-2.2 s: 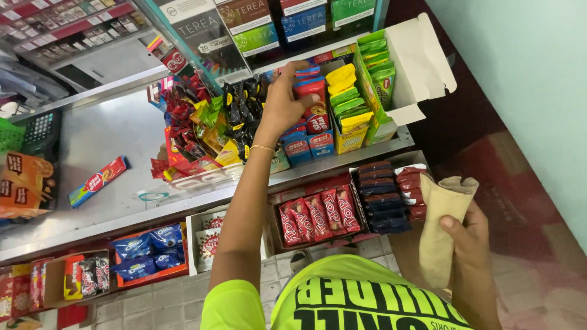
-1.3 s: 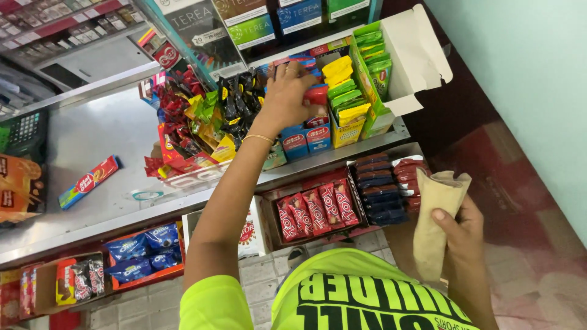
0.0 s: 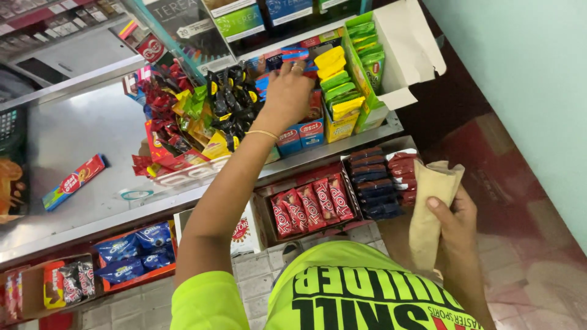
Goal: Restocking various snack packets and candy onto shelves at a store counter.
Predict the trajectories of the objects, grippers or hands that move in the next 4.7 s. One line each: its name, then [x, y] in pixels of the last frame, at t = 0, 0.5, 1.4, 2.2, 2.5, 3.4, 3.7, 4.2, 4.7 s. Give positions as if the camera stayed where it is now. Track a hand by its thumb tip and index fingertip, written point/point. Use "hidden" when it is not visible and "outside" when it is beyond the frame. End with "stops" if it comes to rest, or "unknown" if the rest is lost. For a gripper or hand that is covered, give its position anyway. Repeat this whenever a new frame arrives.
folded beige cloth: [430, 213] [424, 210] [336, 223] [254, 213] [255, 209] [284, 222] [311, 175] [305, 225] [359, 238]
red and blue Slai O'lai biscuit packet: [74, 182] [74, 182] [91, 184] [147, 195] [231, 180] [221, 164] [261, 192] [219, 147] [264, 85]
red biscuit packet with blue ends: [312, 104] [296, 111] stops
left hand: [307, 94]/[306, 90] [116, 118]/[121, 114] [100, 176]/[94, 175] [120, 191]/[154, 169] [214, 173]/[243, 159] [220, 162]/[209, 138] [250, 175]/[254, 149] [215, 123]/[217, 104] [282, 69]/[257, 56]
right hand: [432, 204]/[438, 178] [427, 207]/[422, 180] [331, 222]/[347, 196] [240, 225]/[252, 194] [241, 218]/[254, 194] [275, 234]/[279, 210] [307, 166]/[313, 154] [290, 228]/[290, 209] [350, 229]/[359, 208]

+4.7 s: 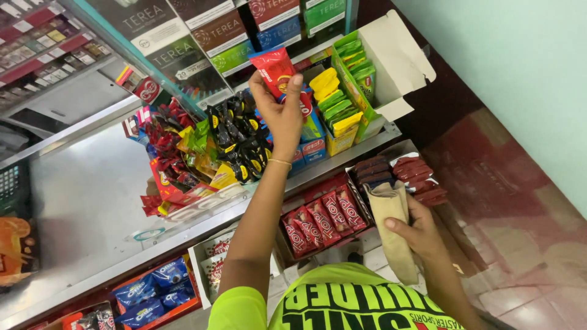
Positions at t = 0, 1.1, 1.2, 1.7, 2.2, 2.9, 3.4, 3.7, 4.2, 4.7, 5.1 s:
folded beige cloth: [393, 229] [365, 216] [355, 212] [318, 211] stops
left hand: [296, 77]/[269, 69] [304, 118]/[303, 95] [301, 116]/[302, 98] [286, 114]/[290, 102] [300, 122]/[299, 101] [306, 122]/[303, 95] [303, 118]/[300, 94] [303, 122]/[297, 106] [309, 131]/[304, 109] [312, 127]/[306, 102] [301, 118]/[299, 85]
right hand: [383, 222]/[386, 200] [347, 219]/[350, 195] [337, 209]/[341, 181] [317, 182]/[314, 163] [323, 143]/[318, 133] [327, 148]/[320, 139] [324, 149]/[318, 141] [326, 149]/[320, 141] [326, 150]/[318, 141] [327, 154]/[318, 138] [326, 134]/[323, 124]

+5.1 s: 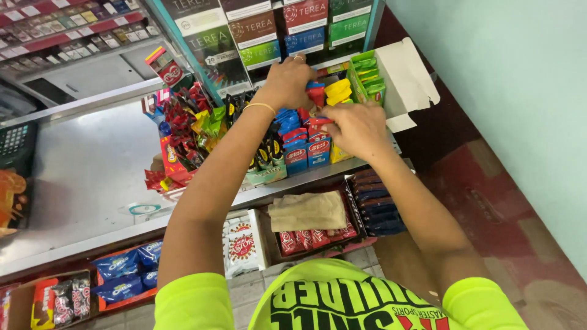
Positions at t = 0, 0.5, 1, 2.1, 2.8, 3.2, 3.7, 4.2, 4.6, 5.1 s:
folded beige cloth: [307, 212] [307, 212] [307, 212] [296, 213] [295, 214] [295, 193] [334, 185] [252, 257] [320, 269] [312, 247]
left hand: [309, 111]/[313, 82] [308, 116]/[320, 96] [296, 89]/[302, 81] [315, 93]/[315, 89] [298, 94]/[306, 83] [288, 101]/[288, 96] [273, 233]/[277, 200] [253, 280]/[265, 268] [226, 270]/[237, 278] [249, 244]/[263, 257]
right hand: [329, 126]/[328, 116] [328, 127]/[330, 114] [323, 114]/[325, 110] [315, 219]/[305, 198] [315, 227]/[298, 202] [317, 200]/[313, 185] [312, 211]/[330, 187] [243, 292]/[245, 254] [310, 284]/[327, 242] [301, 269]/[308, 225]

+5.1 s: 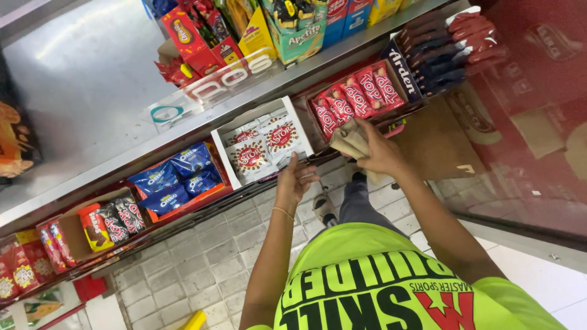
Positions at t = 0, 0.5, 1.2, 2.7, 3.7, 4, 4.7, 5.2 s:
folded beige cloth: [354, 145] [349, 153] [503, 80] [513, 26] [482, 6] [517, 5] [512, 28] [504, 45]
left hand: [291, 154]/[305, 165] [302, 156]/[310, 155] [385, 39]/[372, 24] [404, 5]/outside [357, 33]/[347, 2] [338, 46]/[319, 30] [335, 52]/[320, 28] [318, 44]/[311, 45]
right hand: [355, 164]/[354, 119] [353, 167]/[349, 132] [521, 92]/[501, 41] [532, 14]/outside outside [528, 1]/outside [520, 23]/outside [512, 39]/[504, 5]

